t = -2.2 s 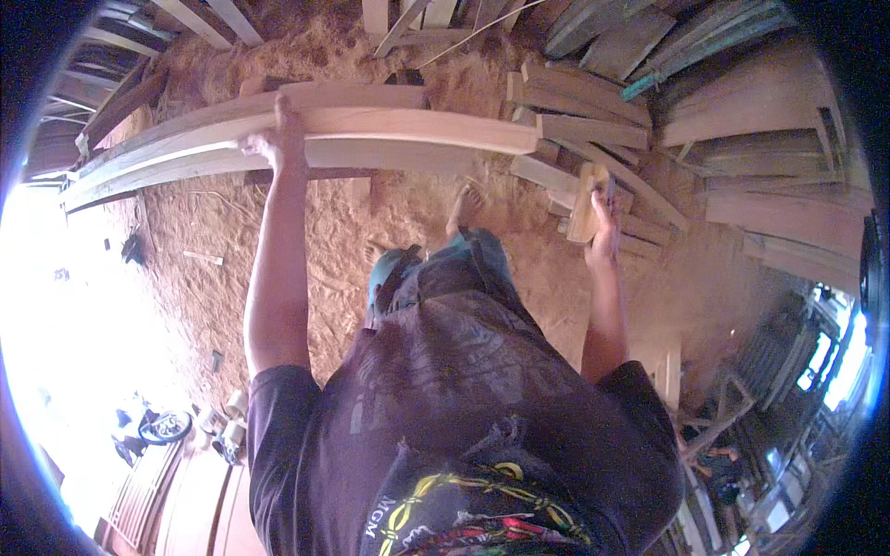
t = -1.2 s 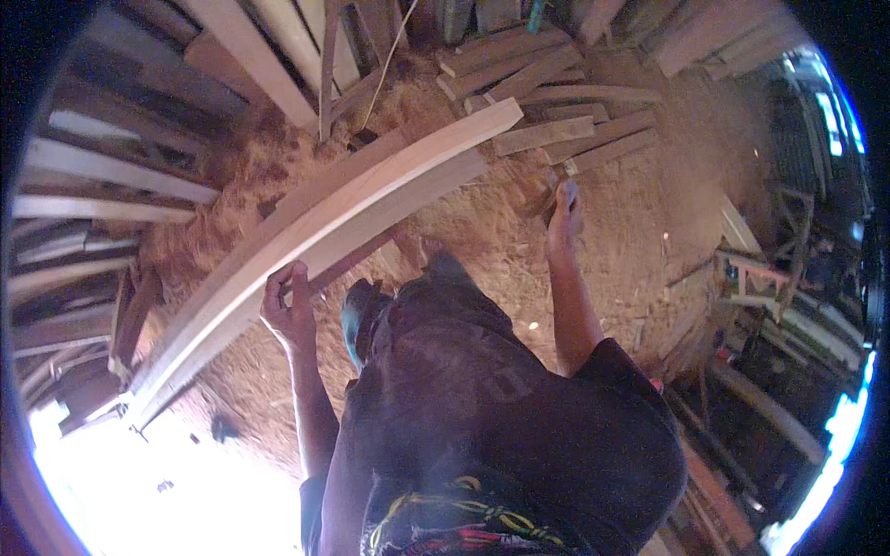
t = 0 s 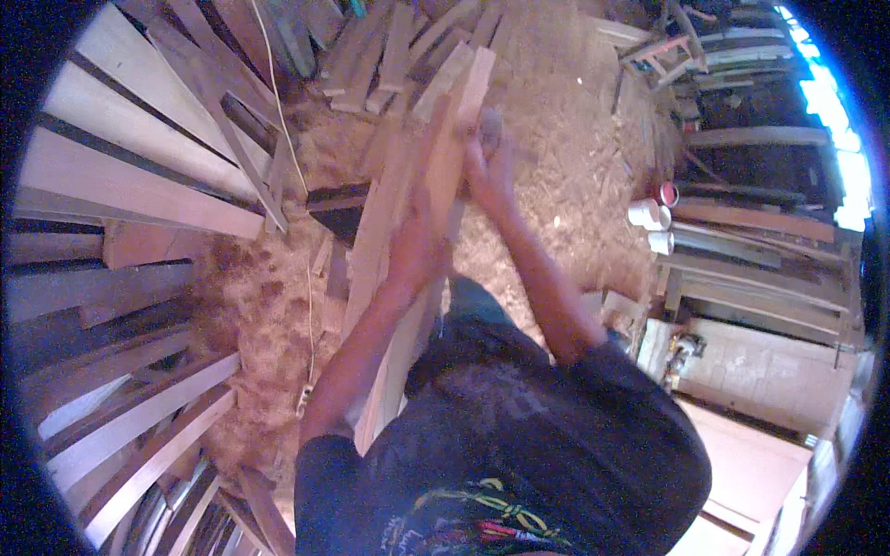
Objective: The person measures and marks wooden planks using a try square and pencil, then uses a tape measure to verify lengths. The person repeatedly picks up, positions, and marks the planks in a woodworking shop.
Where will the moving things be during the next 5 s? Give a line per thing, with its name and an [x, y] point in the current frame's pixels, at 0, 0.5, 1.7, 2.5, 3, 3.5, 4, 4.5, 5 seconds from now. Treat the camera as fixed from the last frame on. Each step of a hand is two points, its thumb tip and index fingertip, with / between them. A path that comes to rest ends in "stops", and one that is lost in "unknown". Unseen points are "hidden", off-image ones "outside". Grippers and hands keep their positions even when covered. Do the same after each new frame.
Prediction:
long pale wooden plank: [414, 278] [412, 264] [290, 425] stops
wooden marking gauge: [488, 132] [489, 127] [568, 93] [328, 491] outside outside outside outside outside
left hand: [437, 245]/[416, 191] [438, 240]/[412, 187] [423, 256]/[391, 224] [375, 486]/[340, 504] [370, 543]/[344, 553] outside outside outside outside
right hand: [471, 126]/[492, 109] [470, 114]/[484, 98] [549, 66]/[554, 41] [333, 525]/[293, 483] outside outside outside outside outside

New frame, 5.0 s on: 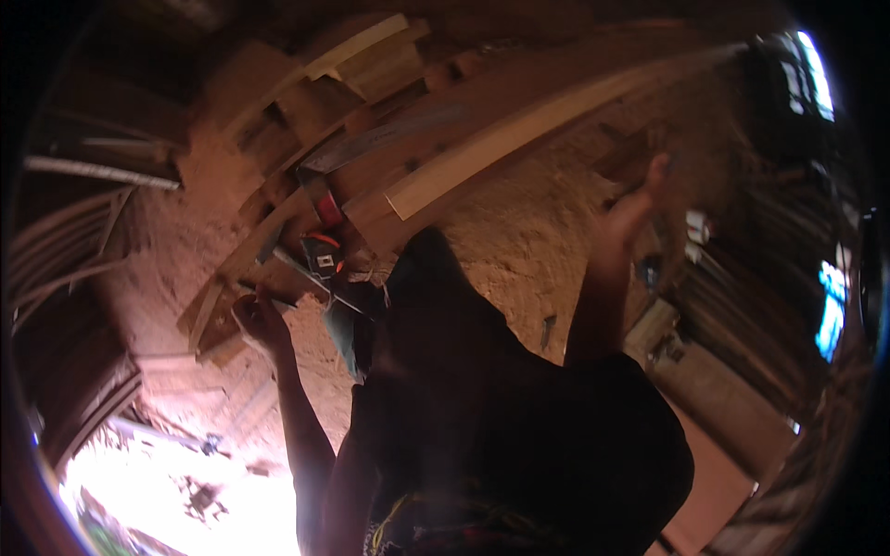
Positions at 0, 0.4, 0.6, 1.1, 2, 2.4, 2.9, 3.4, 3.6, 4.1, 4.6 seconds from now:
long pale wooden plank: [556, 111] [556, 111] [567, 109] [566, 114] [582, 100] stops
wooden marking gauge: [633, 160] [523, 166] [528, 159] [481, 185] [525, 157] [487, 172] [538, 197] [226, 309] [207, 333] [215, 317] [230, 313]
left hand: [261, 285]/[255, 296] [388, 221]/[385, 169] [395, 226]/[410, 164] [374, 226]/[407, 164] [375, 226]/[405, 163] [371, 229]/[400, 164] [352, 251]/[357, 195] [288, 346]/[285, 324] [289, 348]/[286, 329] [315, 334]/[318, 326] [429, 309]/[427, 295]
right hand: [657, 156]/[661, 146] [515, 157]/[538, 162] [512, 140]/[541, 140] [458, 176]/[501, 178] [493, 146]/[530, 151] [473, 154]/[514, 161] [520, 181]/[535, 172] [252, 330]/[217, 304] [236, 344]/[201, 336] [265, 338]/[234, 325] [520, 272]/[529, 264]

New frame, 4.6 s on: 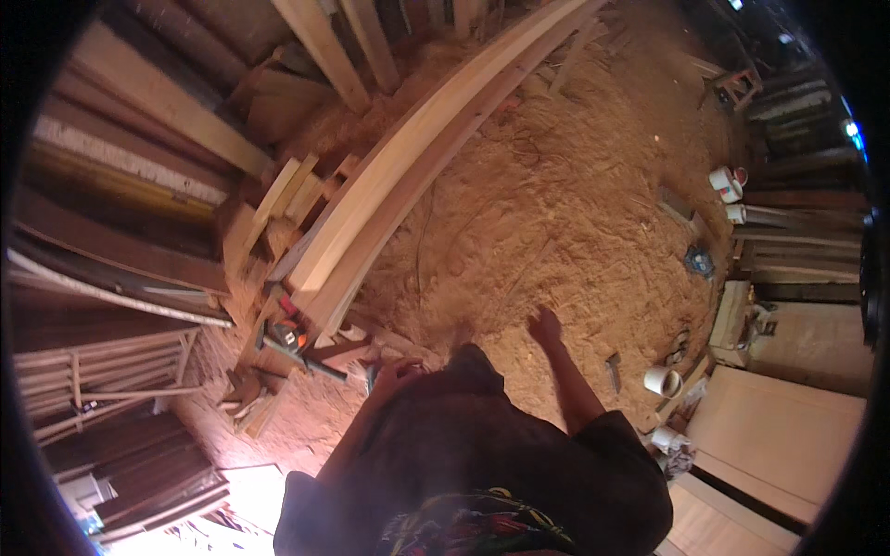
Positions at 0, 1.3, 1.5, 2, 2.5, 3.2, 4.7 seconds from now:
long pale wooden plank: [424, 125] [424, 125] [497, 66] [550, 54] [556, 42] outside outside
left hand: [418, 373]/[418, 363] [454, 75]/[474, 91] [451, 83]/[460, 95] [470, 150]/[470, 153] [473, 146]/[460, 158] [519, 56]/[451, 20] outside
right hand: [519, 317]/[529, 307] [602, 175]/[597, 178] [596, 110]/[591, 115] [589, 30]/[584, 36] [584, 20]/[580, 31] outside outside

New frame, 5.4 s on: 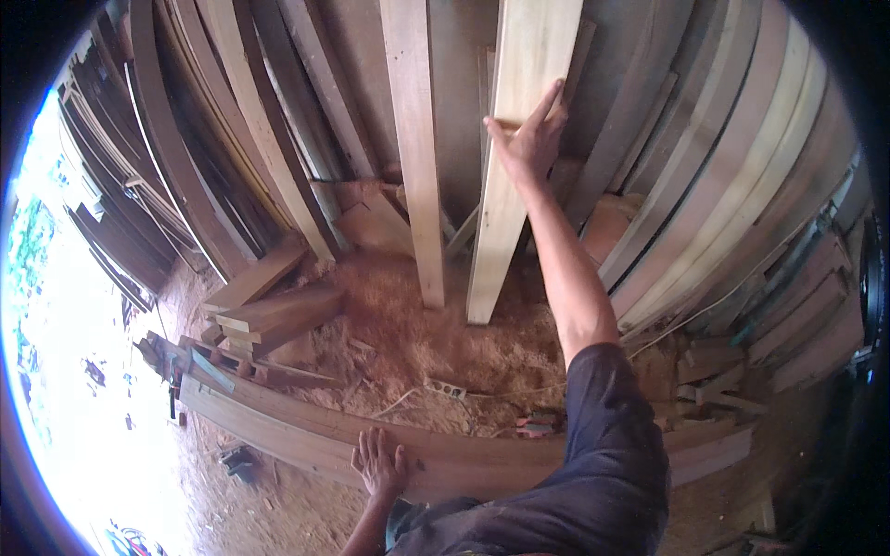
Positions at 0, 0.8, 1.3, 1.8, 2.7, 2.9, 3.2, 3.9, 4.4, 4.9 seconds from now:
long pale wooden plank: [528, 83] [493, 160] [437, 234] stops
long reddish-brown wooden plank: [410, 470] [410, 470] [410, 470] [410, 433] [427, 424] [427, 420] [436, 423] [427, 404] [387, 394] [387, 394]
left hand: [403, 451]/[378, 431] [401, 461]/[379, 441] [415, 449]/[391, 431] [434, 461]/[405, 420] [397, 455]/[392, 429] [396, 452]/[393, 427] [403, 461]/[405, 442] [408, 446]/[414, 427] [301, 493]/[300, 484] [294, 524]/[295, 520]
right hand: [488, 118]/[563, 82] [510, 151]/[532, 113] [432, 454]/[429, 425] [446, 489]/[427, 445] [449, 476]/[422, 442] [452, 476]/[425, 438] [461, 481]/[435, 443] [450, 465]/[445, 438] [311, 427]/[318, 415] [194, 375]/[202, 378]

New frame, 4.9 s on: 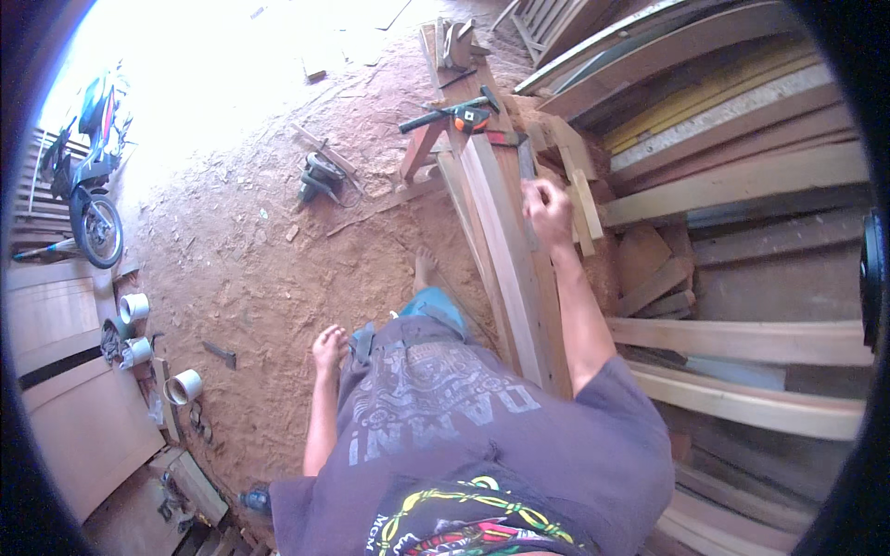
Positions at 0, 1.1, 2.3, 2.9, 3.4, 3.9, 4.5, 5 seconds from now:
metal try square: [521, 143] [521, 143] [420, 202] [332, 219] [354, 212] [482, 203] [517, 190] [520, 193]
dark blue pencil: hidden [452, 83] [434, 171] [547, 219] [533, 243] [491, 186] [520, 167] [519, 168]
left hand: [337, 329]/[337, 323] [320, 332]/[321, 331] [377, 234]/[383, 226] [341, 212]/[346, 223] [365, 212]/[371, 221] [464, 203]/[485, 213] [510, 232]/[485, 185] [506, 232]/[482, 184]
right hand: [526, 182]/[523, 193] [467, 87]/[463, 82] [396, 184]/[394, 170] [521, 212]/[532, 201] [497, 250]/[523, 235] [465, 222]/[476, 205] [498, 196]/[509, 190] [498, 199]/[507, 191]

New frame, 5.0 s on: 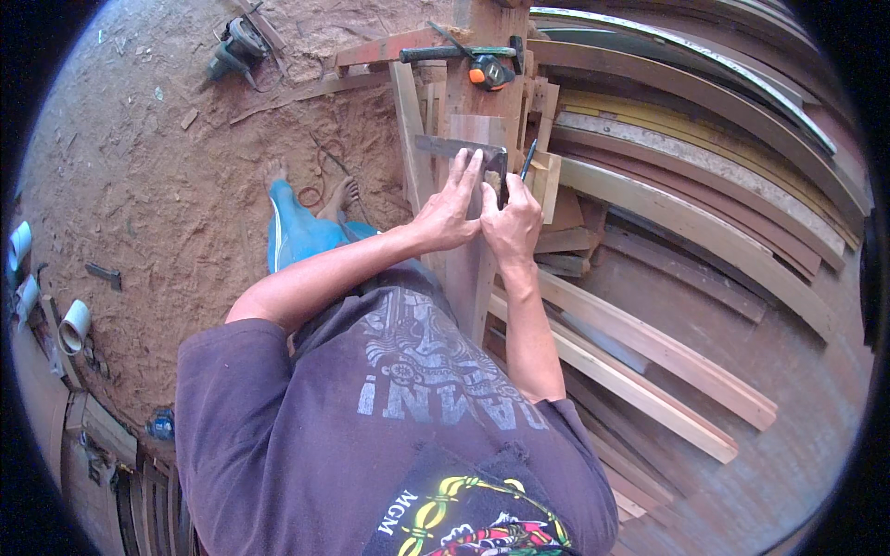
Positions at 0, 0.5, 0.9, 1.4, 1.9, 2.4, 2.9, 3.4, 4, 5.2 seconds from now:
metal try square: [494, 157] [493, 158] [499, 159] [506, 153] [507, 153] [504, 154] [489, 183] [495, 158] [496, 164] [505, 170]
dark blue pencil: [527, 163] [526, 164] [559, 159] [453, 111] [452, 109] [496, 110] [510, 202] [516, 180] [515, 180] [464, 123]
left hand: [484, 219]/[473, 152] [482, 219]/[473, 151] [501, 224]/[470, 146] [507, 220]/[464, 144] [507, 221]/[461, 143] [503, 220]/[463, 141] [485, 249]/[458, 179] [488, 223]/[466, 152] [487, 225]/[470, 153] [505, 231]/[470, 154]
right hand: [490, 185]/[502, 179] [489, 185]/[500, 179] [518, 164]/[549, 125] [435, 112]/[468, 112] [447, 117]/[475, 113] [484, 113]/[507, 119] [484, 214]/[498, 210] [488, 187]/[502, 178] [489, 189]/[501, 181] [447, 128]/[478, 129]

